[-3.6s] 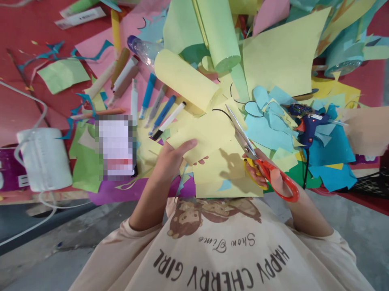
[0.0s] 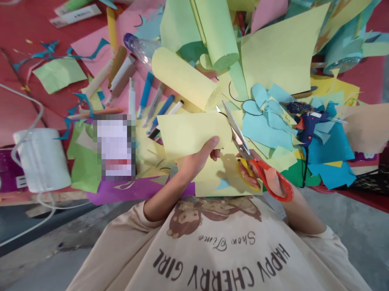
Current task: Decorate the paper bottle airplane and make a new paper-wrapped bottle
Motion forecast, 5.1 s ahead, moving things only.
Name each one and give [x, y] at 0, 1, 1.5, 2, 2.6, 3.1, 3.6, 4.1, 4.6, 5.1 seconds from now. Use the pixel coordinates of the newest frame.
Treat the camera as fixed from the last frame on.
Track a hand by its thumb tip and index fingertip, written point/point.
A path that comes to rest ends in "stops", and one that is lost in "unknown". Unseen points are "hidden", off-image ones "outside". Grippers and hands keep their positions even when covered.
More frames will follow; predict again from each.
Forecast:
scissors with red and yellow handles: [248, 155] [248, 155] [249, 156] [249, 157] [249, 158] [249, 157] [248, 158] [248, 158] [248, 157] [264, 136]
small yellow paper with rounded ends: [194, 133] [194, 132] [193, 127] [194, 128] [191, 123] [190, 120] stops
left hand: [219, 137]/[216, 155] [215, 140]/[214, 157] [214, 136]/[213, 138] [218, 140]/[212, 148] [213, 140]/[209, 145] [211, 138]/[207, 140] stops

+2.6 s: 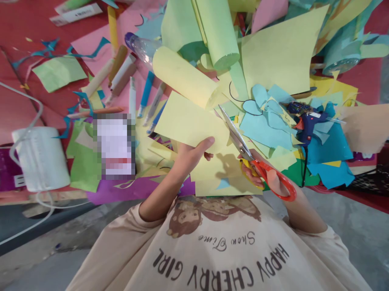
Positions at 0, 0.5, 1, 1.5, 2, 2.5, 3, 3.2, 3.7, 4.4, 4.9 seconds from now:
scissors with red and yellow handles: [249, 157] [249, 157] [249, 157] [249, 157] [248, 157] [264, 135] [259, 134] stops
small yellow paper with rounded ends: [191, 122] [190, 120] [191, 118] [191, 118] [191, 118] [193, 119] [207, 128] [214, 132] [225, 141] [216, 132] [225, 139]
left hand: [213, 139]/[210, 144] [211, 138]/[207, 139] [211, 137]/[208, 138] [209, 137]/[207, 140] [209, 137]/[205, 139] [209, 138]/[205, 138] [215, 147]/[213, 147] [219, 150]/[217, 151] [209, 131]/[212, 118] [209, 129]/[202, 123] [218, 137]/[210, 127]
right hand: [274, 172]/[237, 161] [273, 171]/[238, 161] [269, 171]/[238, 162] [265, 171]/[239, 162] [259, 170]/[239, 161] [263, 147]/[267, 136] [266, 146]/[265, 135] [253, 140]/[250, 130] [237, 142]/[247, 131] [226, 167]/[232, 163] [231, 148]/[231, 138]

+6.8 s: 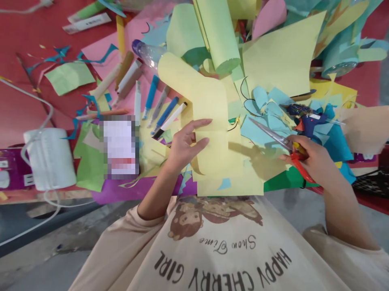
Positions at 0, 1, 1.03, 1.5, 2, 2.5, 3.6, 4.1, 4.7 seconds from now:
scissors with red and yellow handles: [287, 146] [268, 147] [268, 147] [266, 147] [266, 147] [267, 147] [271, 148] [267, 147] [266, 147]
small yellow paper with rounded ends: [211, 129] [221, 134] [221, 134] [223, 134] [223, 134] [224, 134] [224, 135] [227, 136] [228, 136]
left hand: [210, 139]/[210, 123] [215, 145]/[219, 130] [216, 145]/[220, 130] [217, 146]/[221, 131] [217, 146]/[222, 131] [217, 147]/[222, 131] [217, 147]/[223, 130] [218, 149]/[225, 127] [219, 149]/[228, 127]
right hand: [278, 155]/[283, 145] [266, 157]/[265, 143] [266, 157]/[264, 143] [263, 159]/[261, 143] [263, 159]/[262, 144] [265, 159]/[261, 144] [267, 160]/[264, 145] [265, 160]/[261, 144] [261, 160]/[258, 145]

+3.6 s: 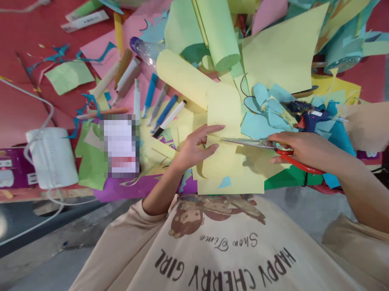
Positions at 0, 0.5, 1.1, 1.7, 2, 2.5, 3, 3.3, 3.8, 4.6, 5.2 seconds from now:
scissors with red and yellow handles: [271, 145] [268, 145] [266, 145] [266, 145] [266, 145] [263, 146] [262, 146] [263, 147] [273, 148] [269, 141] [269, 143]
small yellow paper with rounded ends: [224, 133] [226, 134] [228, 133] [227, 134] [229, 135] [230, 137] [230, 136] [230, 136] [218, 137] [223, 144] [222, 147]
plastic bottle wrapped in yellow paper: [181, 76] [181, 76] [181, 76] [181, 76] [181, 76] [181, 76] [181, 76] [181, 76] [181, 76] [181, 76] [177, 60]
left hand: [217, 145]/[223, 128] [218, 147]/[225, 125] [219, 147]/[227, 125] [219, 147]/[228, 124] [220, 147]/[228, 125] [221, 148]/[230, 126] [221, 149]/[229, 125] [221, 149]/[229, 126] [211, 147]/[219, 132] [211, 143]/[222, 130] [202, 107]/[211, 93]
right hand: [267, 158]/[264, 143] [265, 158]/[262, 141] [261, 158]/[259, 143] [263, 158]/[260, 143] [261, 159]/[257, 142] [258, 159]/[256, 144] [257, 159]/[256, 146] [256, 159]/[256, 148] [274, 152]/[271, 146] [272, 141]/[272, 132] [242, 90]/[242, 89]

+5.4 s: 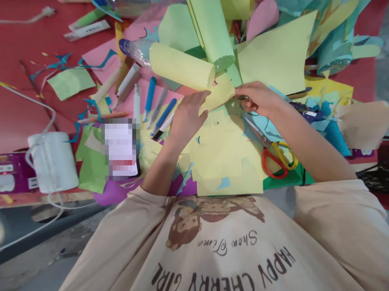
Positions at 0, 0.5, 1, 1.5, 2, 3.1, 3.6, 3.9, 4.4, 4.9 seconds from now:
small yellow paper with rounded ends: [221, 147] [221, 147] [221, 147] [221, 147] [221, 147] [221, 147] [221, 147] [221, 147] [229, 123] [236, 89]
large light green paper sheet: [235, 79] [235, 79] [224, 91] [232, 71] [290, 50] [256, 157] [261, 168] [257, 170] [252, 165] [251, 157]
left hand: [205, 111]/[211, 94] [212, 106]/[213, 96] [203, 100]/[207, 105] [208, 108]/[217, 88] [204, 111]/[209, 94] [223, 167]/[239, 159] [241, 186]/[249, 163] [236, 175]/[243, 154] [233, 171]/[237, 151] [232, 164]/[236, 143]
right hand: [235, 93]/[239, 95] [223, 86]/[237, 92] [223, 93]/[234, 93] [236, 64]/[239, 66] [372, 55]/[354, 51] [332, 156]/[287, 161] [293, 148]/[282, 146] [285, 145]/[279, 146] [229, 124]/[229, 119] [258, 76]/[264, 73]

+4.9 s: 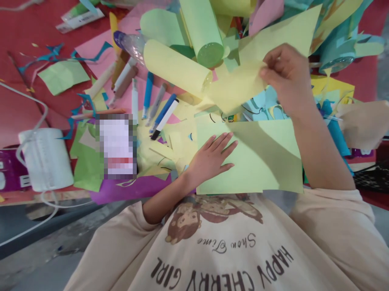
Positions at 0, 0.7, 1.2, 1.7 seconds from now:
small yellow paper with rounded ends: [237, 86] [214, 110] [215, 115] [212, 115]
left hand: [231, 163]/[236, 142] [227, 155]/[229, 136] [227, 157]/[223, 135] [227, 157]/[219, 132]
right hand: [260, 73]/[266, 70] [221, 90]/[212, 90] [233, 145]/[221, 135] [233, 146]/[221, 133]

